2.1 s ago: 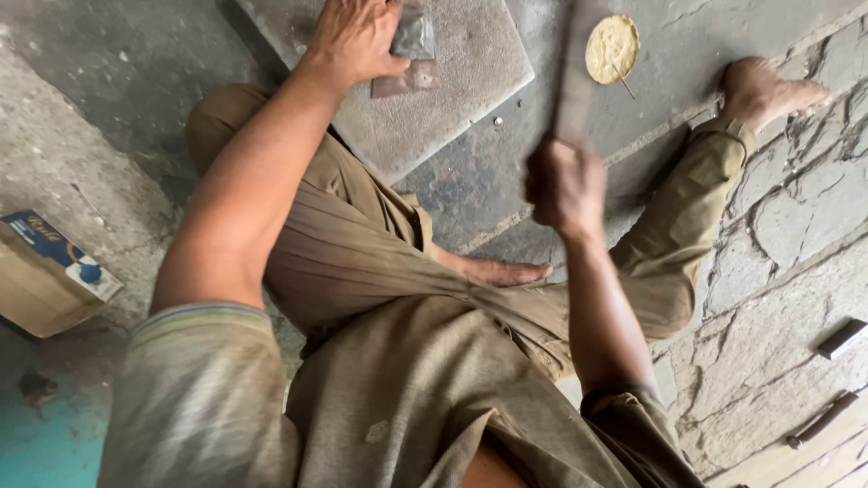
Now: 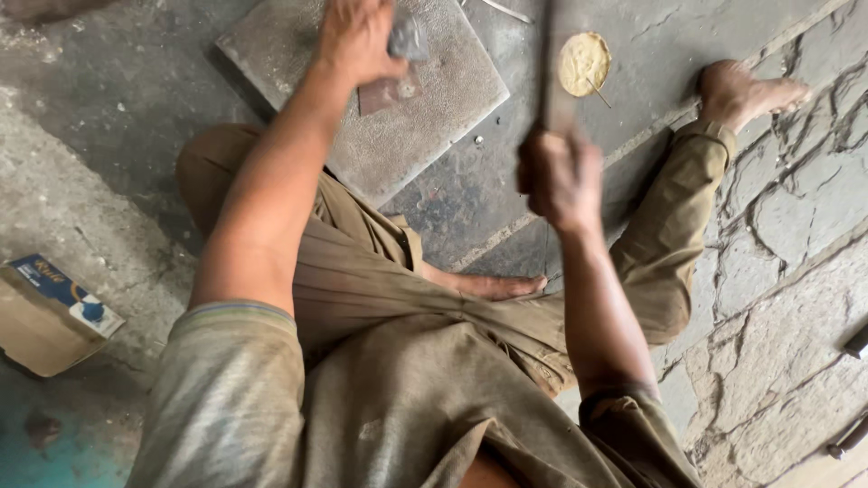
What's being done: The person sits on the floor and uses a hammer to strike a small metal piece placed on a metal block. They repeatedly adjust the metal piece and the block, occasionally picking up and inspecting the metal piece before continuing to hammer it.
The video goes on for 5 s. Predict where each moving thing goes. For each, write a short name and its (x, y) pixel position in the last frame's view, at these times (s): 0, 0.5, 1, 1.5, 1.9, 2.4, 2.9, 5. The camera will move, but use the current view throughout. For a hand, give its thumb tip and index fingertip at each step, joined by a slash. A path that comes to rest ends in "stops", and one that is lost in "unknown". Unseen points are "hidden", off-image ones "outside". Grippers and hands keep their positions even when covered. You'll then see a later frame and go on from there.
ball-peen hammer with wooden handle: (559, 75) (538, 57) (472, 60) (470, 100) (530, 227) (535, 231) (542, 229) (557, 102)
small shiny metal block: (408, 38) (395, 49) (382, 60) (369, 71) (364, 88) (358, 108) (353, 128) hidden
rusty tapered metal plate: (385, 84) (390, 76) (396, 68) (402, 60) (399, 74) (387, 49) (388, 69) hidden
right hand: (539, 134)/(526, 142) (536, 98)/(523, 114) (489, 117)/(486, 139) (484, 167)/(481, 184) (537, 245)/(511, 263) (536, 242)/(512, 256) (540, 246)/(516, 257) (483, 92)/(477, 91)

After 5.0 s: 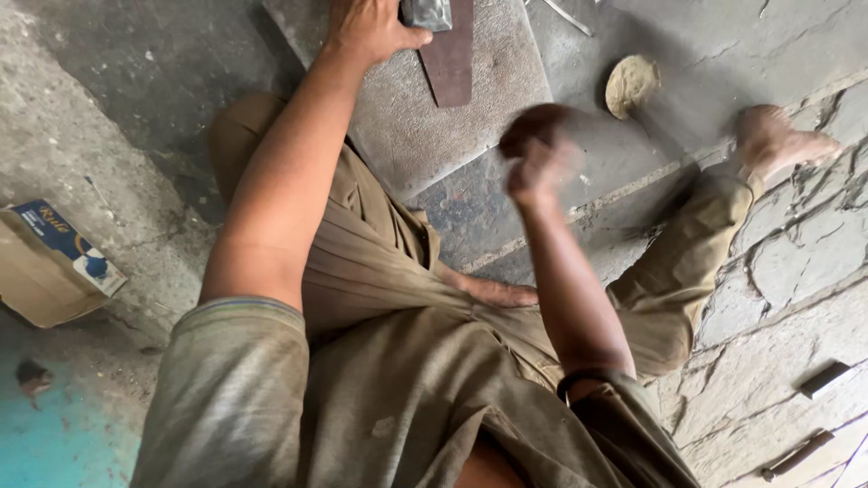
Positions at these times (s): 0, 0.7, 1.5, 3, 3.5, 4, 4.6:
ball-peen hammer with wooden handle: (597, 129) (558, 88) (503, 133) (618, 286) (607, 266) (613, 248) (599, 242)
small shiny metal block: hidden (423, 37) (440, 65) (473, 209) (473, 209) (473, 209) (465, 194)
rusty tapered metal plate: hidden (445, 47) (432, 23) (554, 203) stops
reddish-brown tapered metal plate: hidden hidden hidden outside (484, 107) (438, 82) (433, 76)
right hand: (526, 111)/(518, 107) (548, 136)/(531, 148) (504, 166)/(494, 176) (608, 289)/(591, 293) (600, 271)/(582, 274) (608, 255)/(587, 258) (594, 250)/(575, 253)

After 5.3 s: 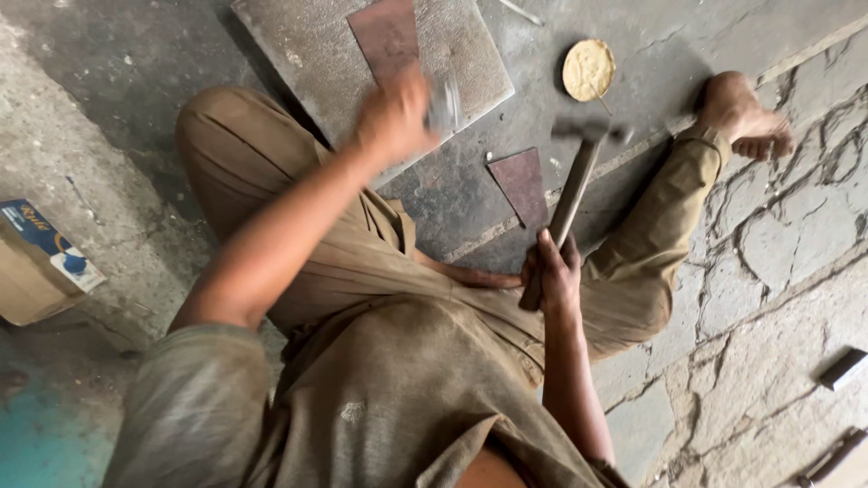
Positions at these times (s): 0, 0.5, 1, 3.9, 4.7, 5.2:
ball-peen hammer with wooden handle: (570, 201) (789, 92) (608, 34) (442, 27) (513, 151) (491, 200)
small shiny metal block: (442, 104) (415, 6) hidden hidden hidden outside
reddish-brown tapered metal plate: (387, 38) (408, 66) hidden hidden (402, 33) (427, 50)
left hand: (428, 131)/(412, 95) (414, 39)/outside unknown
right hand: (545, 233)/(542, 234) (636, 100)/(617, 98) (571, 98)/(558, 113) (450, 48)/(449, 76) (518, 182)/(498, 198) (500, 213)/(476, 231)

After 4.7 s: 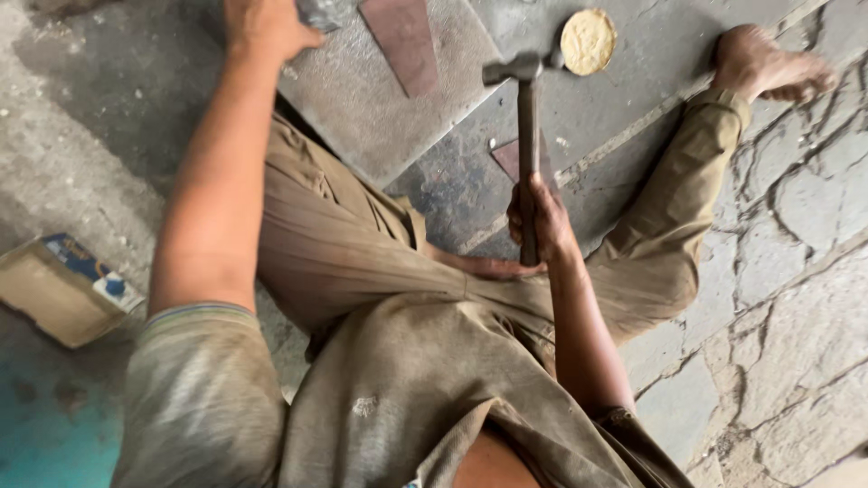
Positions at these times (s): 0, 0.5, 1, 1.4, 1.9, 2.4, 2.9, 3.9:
ball-peen hammer with wooden handle: (529, 146) (510, 197) (509, 197) (507, 193) (760, 102) (505, 37) (501, 141) (497, 244)
small shiny metal block: hidden (306, 16) (306, 16) (312, 11) (382, 5) (385, 56) (388, 101) (400, 172)
reddish-brown tapered metal plate: (403, 41) (429, 52) (396, 15) (391, 15) (393, 51) (391, 35) (389, 18) (570, 199)
right hand: (538, 178)/(518, 195) (521, 209)/(498, 229) (516, 204)/(495, 227) (515, 200)/(495, 222) (654, 174)/(613, 152) (507, 111)/(498, 116) (511, 180)/(497, 194) (503, 251)/(485, 272)

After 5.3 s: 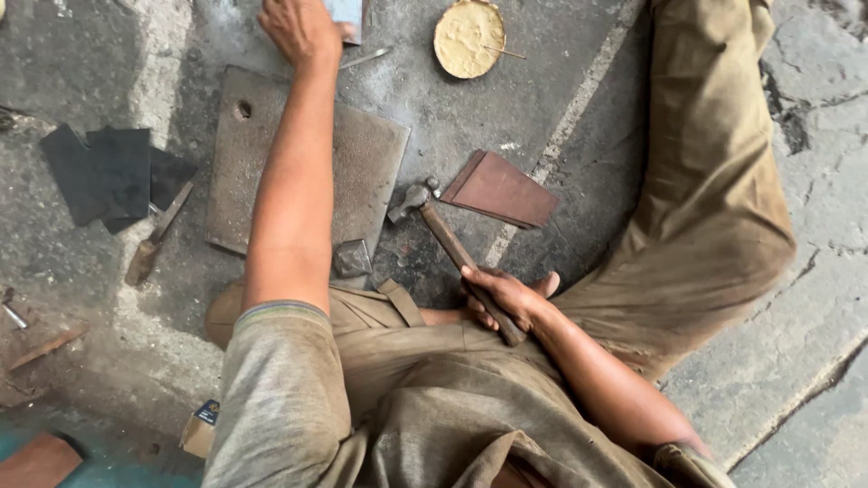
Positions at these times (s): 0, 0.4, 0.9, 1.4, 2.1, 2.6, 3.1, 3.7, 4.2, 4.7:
ball-peen hammer with wooden handle: (454, 255) (456, 254) (435, 263) (438, 262) (428, 164) (348, 122) (401, 108) (405, 159) (423, 165) (382, 184)
small shiny metal block: (351, 259) (351, 259) (351, 259) (353, 257) (282, 151) (289, 148) (301, 158) (333, 169) (310, 207) (322, 184)
blue tapered metal plate with rust patches: (345, 18) (279, 139) (281, 196) (296, 194) (322, 176) (322, 185) (325, 186) (294, 156) (304, 176) (316, 158)
left hand: (331, 19)/outside (279, 168)/(276, 165) (289, 220)/(257, 211) (352, 280)/(334, 252) (303, 175)/(259, 139) (307, 168)/(265, 134) (318, 179)/(282, 147) (344, 191)/(313, 156) (326, 225)/(298, 196) (336, 204)/(306, 179)
right hand: (485, 260)/(464, 290) (468, 265)/(466, 285) (447, 269)/(447, 288) (446, 267)/(445, 282) (388, 234)/(367, 218) (357, 195)/(364, 192) (391, 162)/(399, 172) (392, 238)/(391, 227) (394, 234)/(390, 228) (396, 226)/(402, 222)

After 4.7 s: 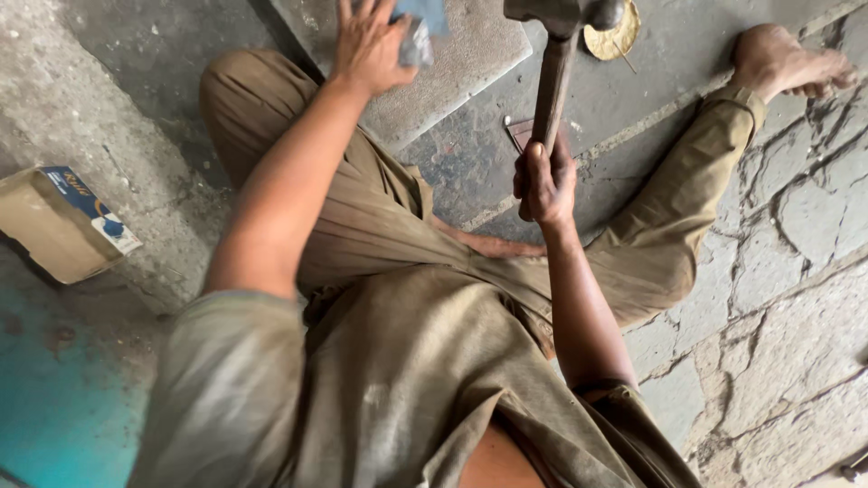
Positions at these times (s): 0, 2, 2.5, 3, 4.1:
ball-peen hammer with wooden handle: (551, 98) (827, 105) (547, 67) (511, 208) (515, 197)
small shiny metal block: (415, 43) hidden hidden hidden (397, 116)
blue tapered metal plate with rust patches: (426, 14) hidden (445, 11) outside outside
right hand: (531, 143)/(524, 143) (679, 153)/(641, 132) (529, 114)/(522, 122) (518, 215)/(495, 233) (515, 208)/(500, 224)

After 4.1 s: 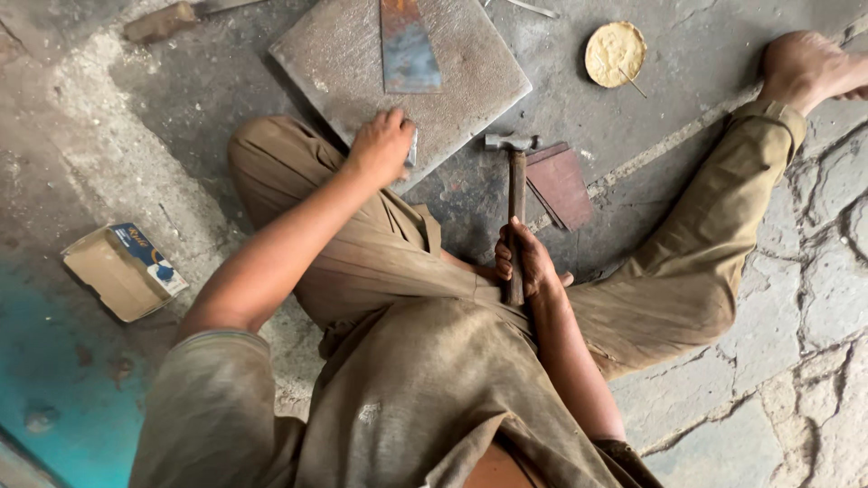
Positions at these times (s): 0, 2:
ball-peen hammer with wooden handle: (517, 210) (586, 101)
small shiny metal block: (407, 146) (438, 49)
left hand: (400, 168)/(399, 127) (438, 82)/(430, 35)
right hand: (517, 219)/(505, 237) (521, 120)/(521, 114)

